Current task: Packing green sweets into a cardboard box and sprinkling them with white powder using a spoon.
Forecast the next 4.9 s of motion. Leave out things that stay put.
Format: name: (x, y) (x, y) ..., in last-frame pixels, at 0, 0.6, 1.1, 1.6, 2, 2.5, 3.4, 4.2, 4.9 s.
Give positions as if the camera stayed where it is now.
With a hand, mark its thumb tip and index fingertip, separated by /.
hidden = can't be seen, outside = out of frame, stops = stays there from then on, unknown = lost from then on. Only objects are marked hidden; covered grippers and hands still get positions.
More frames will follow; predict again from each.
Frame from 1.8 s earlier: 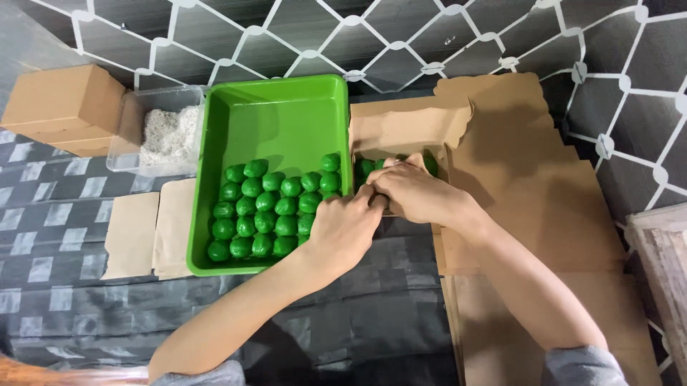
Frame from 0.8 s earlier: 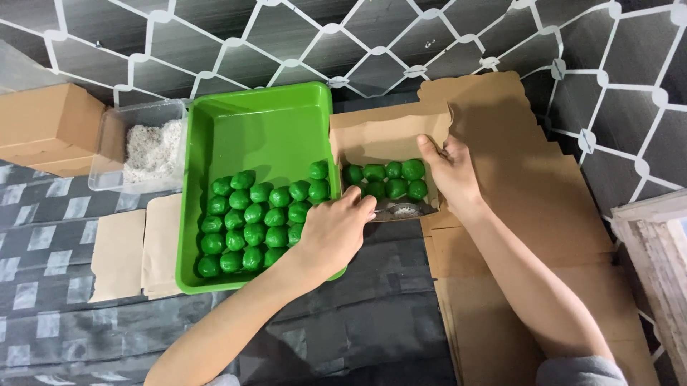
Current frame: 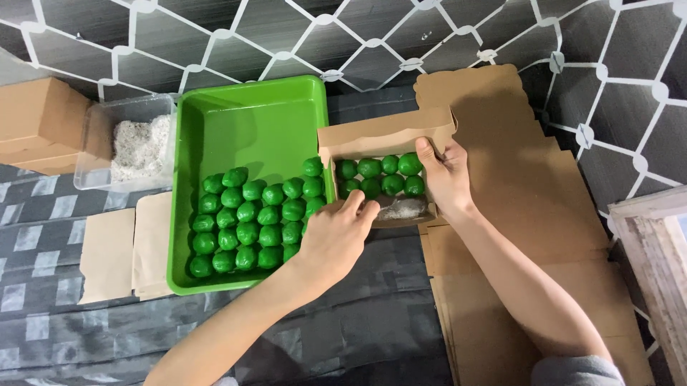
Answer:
metal spoon: (382, 210) (381, 209) (370, 213) (349, 202) (281, 227) (104, 151) (117, 166) (108, 181) (106, 184)
left hand: (360, 214)/(365, 219) (350, 217)/(360, 219) (337, 226)/(347, 230) (329, 212)/(329, 217) (258, 246)/(263, 249) (90, 181)/(93, 175) (109, 175)/(110, 172) (95, 195)/(100, 196) (94, 196)/(99, 198)
right hand: (417, 133)/(411, 130) (417, 141)/(412, 140) (422, 140)/(417, 141) (417, 133)/(413, 133) (417, 127)/(414, 142) (418, 136)/(414, 132) (419, 133)/(417, 141) (420, 132)/(422, 146) (419, 133)/(423, 149)

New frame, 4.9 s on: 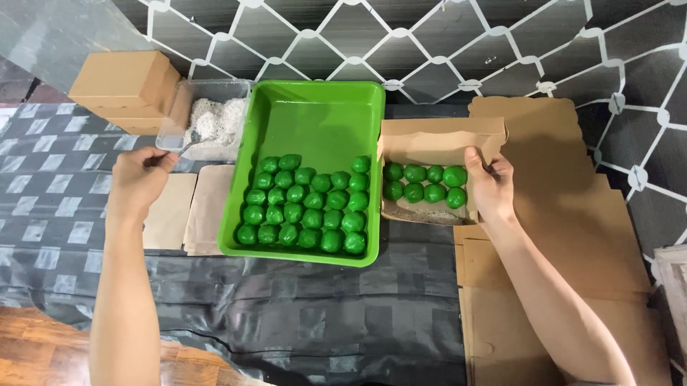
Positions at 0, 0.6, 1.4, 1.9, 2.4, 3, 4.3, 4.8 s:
metal spoon: (185, 148) (312, 165) (385, 202) (393, 202) (396, 202) (408, 205) (444, 210) (427, 202)
left hand: (173, 156)/(176, 158) (290, 181)/(295, 180) (365, 205)/(364, 210) (363, 207)/(365, 227) (372, 209)/(371, 230) (381, 211)/(385, 228) (419, 215)/(421, 234) (400, 211)/(403, 224)

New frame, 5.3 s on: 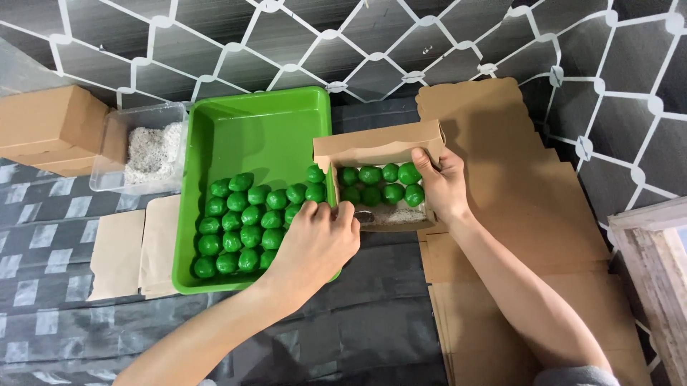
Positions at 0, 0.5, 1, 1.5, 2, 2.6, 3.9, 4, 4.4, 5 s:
metal spoon: (357, 216) (352, 213) (358, 208) (365, 212) (381, 215) (394, 211) (374, 208) (372, 211) (371, 217) (348, 220)
left hand: (329, 223)/(332, 242) (319, 222)/(325, 245) (325, 219)/(328, 240) (332, 217)/(338, 239) (349, 219)/(355, 239) (366, 217)/(371, 241) (350, 213)/(349, 235) (349, 216)/(344, 241) (339, 221)/(346, 242) (313, 222)/(322, 238)
right hand: (420, 145)/(421, 158) (412, 143)/(412, 152) (415, 138)/(412, 147) (415, 143)/(414, 150) (416, 149)/(415, 157) (415, 150)/(413, 156) (416, 151)/(413, 158) (414, 149)/(412, 158) (414, 146)/(410, 154) (417, 146)/(417, 155)

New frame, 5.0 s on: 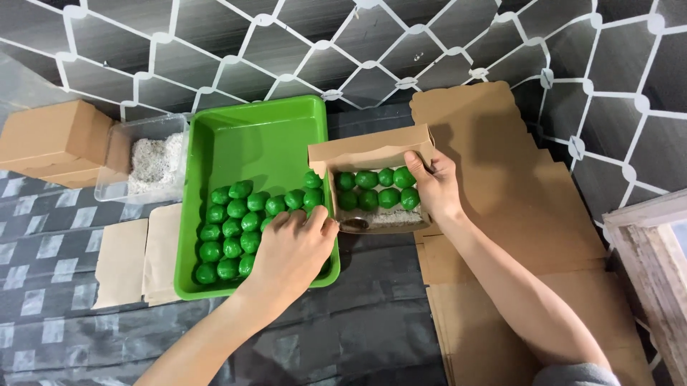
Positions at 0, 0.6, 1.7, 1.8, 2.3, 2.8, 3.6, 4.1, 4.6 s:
metal spoon: (342, 223) (333, 223) (145, 187) (149, 184) (140, 163) (149, 176) stops
left hand: (308, 226)/(317, 241) (312, 229)/(306, 239) (139, 186)/(137, 195) (143, 179)/(129, 187) (149, 148)/(136, 173) (118, 169)/(123, 158) (133, 161)/(131, 132) (127, 168)/(115, 132) (128, 140)/(133, 140)
right hand: (410, 149)/(410, 158) (405, 150)/(402, 152) (407, 153)/(403, 153) (407, 152)/(403, 150) (405, 148)/(402, 146) (405, 147)/(401, 151) (404, 149)/(399, 150) (406, 146)/(404, 144) (423, 150)/(420, 146)

